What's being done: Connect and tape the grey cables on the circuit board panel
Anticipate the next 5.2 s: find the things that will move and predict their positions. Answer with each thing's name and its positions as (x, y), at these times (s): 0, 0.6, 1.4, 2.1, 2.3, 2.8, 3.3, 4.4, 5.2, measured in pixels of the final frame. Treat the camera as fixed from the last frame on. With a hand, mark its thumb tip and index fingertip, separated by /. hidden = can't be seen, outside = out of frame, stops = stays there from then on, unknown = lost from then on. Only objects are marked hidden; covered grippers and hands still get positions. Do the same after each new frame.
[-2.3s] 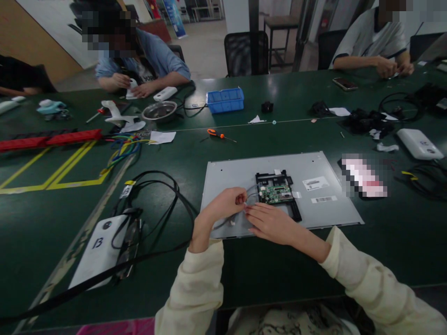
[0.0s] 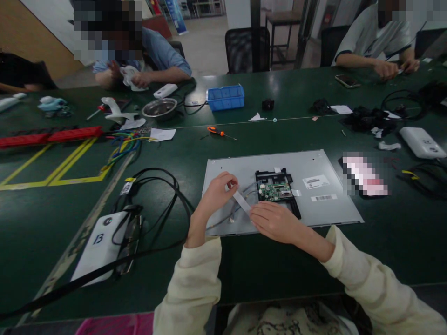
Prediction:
long white tape strip: (242, 201) (242, 203) (245, 205) (242, 202) (241, 201) (241, 201) (243, 199) (238, 189) (237, 190)
left hand: (236, 186)/(239, 187) (239, 188)/(238, 191) (238, 197)/(238, 199) (233, 186)/(234, 186) (232, 181)/(232, 181) (236, 182)/(231, 191) (237, 180)/(235, 185) (244, 181)/(247, 182) (237, 189)/(242, 183)
right hand: (255, 223)/(250, 222) (257, 220)/(249, 217) (255, 224)/(252, 225) (255, 224)/(252, 225) (256, 222)/(250, 221) (256, 215)/(252, 215) (259, 205)/(253, 205) (265, 199)/(258, 195) (299, 172)/(293, 168)

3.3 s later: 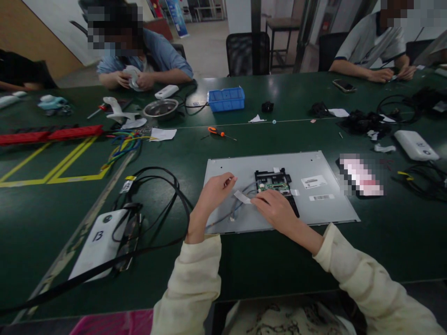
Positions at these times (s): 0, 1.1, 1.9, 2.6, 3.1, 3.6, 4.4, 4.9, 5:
long white tape strip: (242, 197) (238, 188) (237, 189) (233, 179) stops
small white tape piece: (295, 193) (295, 193) (295, 193) (295, 193) (295, 193) (295, 193) (295, 189) (301, 181) (304, 178)
left hand: (236, 179)/(235, 184) (244, 180)/(246, 181) (237, 188)/(242, 182) (234, 189)/(233, 165) (233, 183)/(230, 162) (252, 185)/(254, 168) (282, 205)/(280, 185) stops
right hand: (258, 204)/(252, 203) (264, 197)/(258, 193) (297, 172)/(292, 168) (295, 174)/(290, 167) (301, 172)/(296, 165) (301, 174)/(296, 170) (296, 192)/(293, 187) (299, 179)/(299, 179) (303, 174)/(302, 173)

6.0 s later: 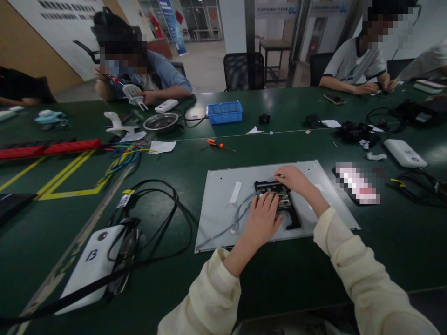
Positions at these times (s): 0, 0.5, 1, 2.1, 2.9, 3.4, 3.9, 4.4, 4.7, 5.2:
small white tape piece: (277, 177) (288, 177) (291, 180) (291, 179) (275, 178) stops
right hand: (275, 177)/(274, 180) (292, 176)/(289, 175) (294, 185)/(290, 176) (295, 180)/(291, 177) (276, 178)/(271, 178) (278, 182)/(272, 182) (278, 183)/(273, 182) (306, 183)/(302, 179) (304, 189)/(301, 185) (306, 189)/(302, 187)

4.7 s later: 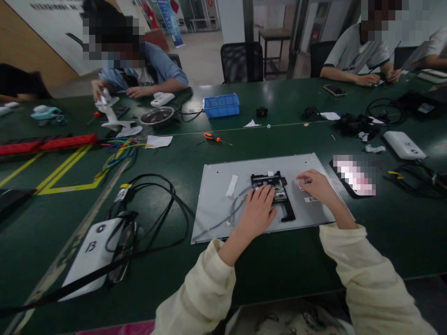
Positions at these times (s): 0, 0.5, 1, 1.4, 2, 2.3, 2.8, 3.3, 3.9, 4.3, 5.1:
small white tape piece: (298, 181) (296, 183) (291, 190) (289, 191) stops
right hand: (299, 182)/(296, 179) (301, 182)/(297, 180) (293, 186)/(292, 186) (291, 189)/(289, 188) (288, 193)/(287, 191) (287, 191)/(287, 190) (294, 177)/(295, 179) (317, 170)/(311, 172) (316, 174)/(311, 173) (313, 175)/(310, 174) (269, 213)/(264, 215)

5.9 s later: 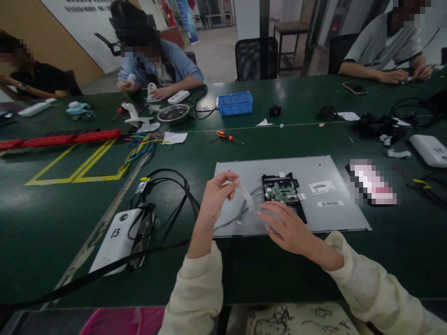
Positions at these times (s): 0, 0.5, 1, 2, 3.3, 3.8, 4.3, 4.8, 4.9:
long white tape strip: (247, 196) (249, 208) (249, 206) (255, 213) (254, 210) stops
left hand: (239, 183)/(239, 179) (241, 195)/(245, 191) (246, 194)/(249, 191) (251, 209)/(251, 210) (254, 206)/(252, 208) stops
right hand: (271, 228)/(257, 215) (263, 236)/(252, 217) (261, 237)/(252, 219) (259, 246)/(254, 225) (260, 229)/(257, 226) stops

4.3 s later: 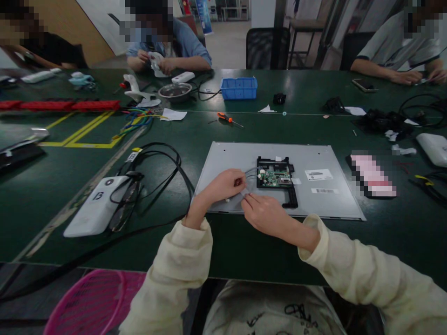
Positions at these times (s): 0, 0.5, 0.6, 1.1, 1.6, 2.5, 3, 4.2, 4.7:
long white tape strip: (245, 192) (245, 191) (245, 191) (245, 191) (244, 190) hidden hidden (236, 165) hidden
left hand: (245, 186)/(242, 188) (246, 185)/(243, 188) (246, 185)/(242, 189) (246, 185)/(242, 188) (245, 180)/(242, 184) (256, 197)/(254, 192) (247, 188)/(252, 187) (238, 179)/(239, 180) (262, 169)/(266, 169)
right hand: (248, 208)/(245, 207) (248, 208)/(245, 206) (248, 208)/(246, 207) (248, 208)/(246, 207) (249, 208)/(248, 208) (298, 183)/(293, 179) (300, 189)/(293, 178) (300, 183)/(294, 175) (306, 180)/(301, 179)

